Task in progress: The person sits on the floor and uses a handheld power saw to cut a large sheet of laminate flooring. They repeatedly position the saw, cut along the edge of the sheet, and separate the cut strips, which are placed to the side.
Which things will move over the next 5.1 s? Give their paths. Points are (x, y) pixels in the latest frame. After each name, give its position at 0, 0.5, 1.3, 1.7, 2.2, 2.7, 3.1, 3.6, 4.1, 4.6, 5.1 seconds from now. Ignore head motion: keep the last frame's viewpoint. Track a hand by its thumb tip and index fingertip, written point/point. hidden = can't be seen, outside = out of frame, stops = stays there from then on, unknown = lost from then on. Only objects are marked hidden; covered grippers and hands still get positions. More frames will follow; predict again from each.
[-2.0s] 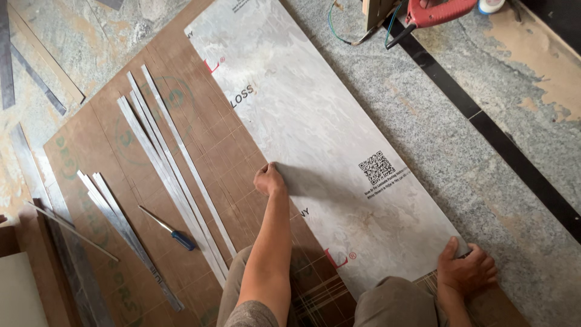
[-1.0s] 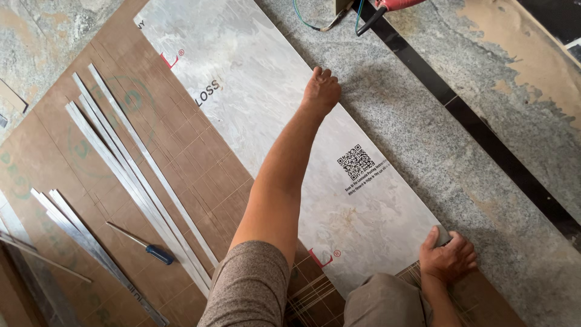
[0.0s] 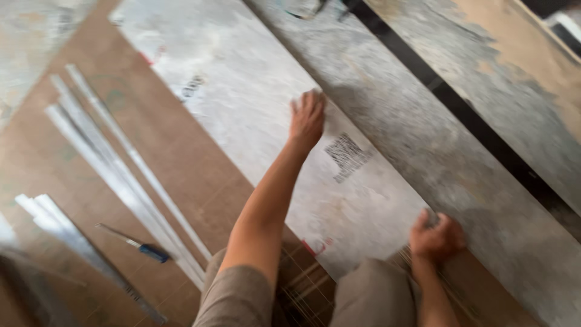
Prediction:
grey marble-pattern laminate sheet: (268, 127) (260, 111) stops
red power saw with blue blade and guide plate: outside outside outside outside outside outside (474, 168) (493, 224) (491, 220) (471, 204) (436, 166)
left hand: (325, 113)/(324, 91) (321, 229)/(310, 202) (317, 184)/(284, 137) (297, 128)/(252, 90) (295, 132)/(253, 95) (299, 134)/(254, 95) (297, 129)/(250, 91) (309, 172)/(261, 131) (309, 172)/(262, 132) (311, 172)/(263, 132) (314, 172)/(265, 133)
right hand: (425, 205)/(440, 215) (426, 206)/(446, 212) (425, 200)/(440, 214) (430, 155)/(445, 174) outside (405, 8)/outside (510, 215)/(510, 195) (521, 272)/(519, 254) (508, 265)/(514, 260) (492, 244)/(500, 240) (456, 201)/(465, 199)

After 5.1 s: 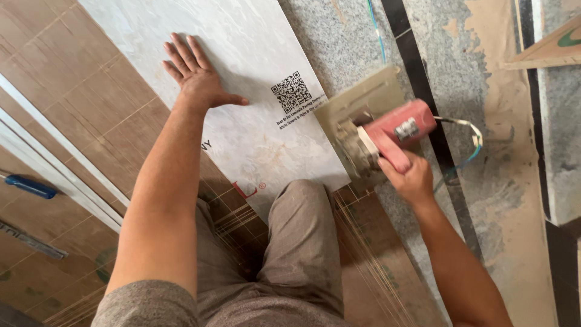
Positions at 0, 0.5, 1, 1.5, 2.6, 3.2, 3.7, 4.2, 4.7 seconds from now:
red power saw with blue blade and guide plate: (379, 134) (348, 83) (305, 4) outside outside outside outside outside outside
left hand: (247, 105)/(187, 39) (250, 105)/(190, 39) (251, 103)/(192, 37) (228, 48)/outside outside outside outside outside outside
right hand: (381, 160)/(388, 158) (357, 104)/(366, 115) (319, 16)/(320, 8) outside outside outside outside outside outside

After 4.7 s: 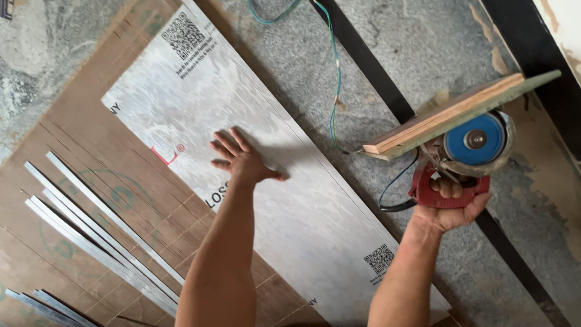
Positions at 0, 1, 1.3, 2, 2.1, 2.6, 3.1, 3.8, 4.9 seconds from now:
grey marble-pattern laminate sheet: (268, 182) (268, 182) (268, 182) (268, 182) (268, 182) (268, 182) (268, 182) (302, 179) (293, 165)
red power saw with blue blade and guide plate: (458, 150) (457, 173) stops
single narrow grey laminate strip: hidden (334, 161) (336, 197) outside outside outside hidden hidden hidden
bunch of long light grey laminate strips: (100, 250) (100, 250) (100, 250) (100, 250) (100, 250) (100, 250) (170, 228) (164, 232) (181, 229)
left hand: (286, 179)/(227, 130) (313, 236)/(285, 215) (346, 286)/(325, 259) outside outside outside outside outside outside
right hand: (491, 194)/(468, 179) (415, 270)/(422, 260) (413, 278)/(412, 268) outside outside outside outside (420, 310)/(439, 305) (422, 318)/(441, 298)

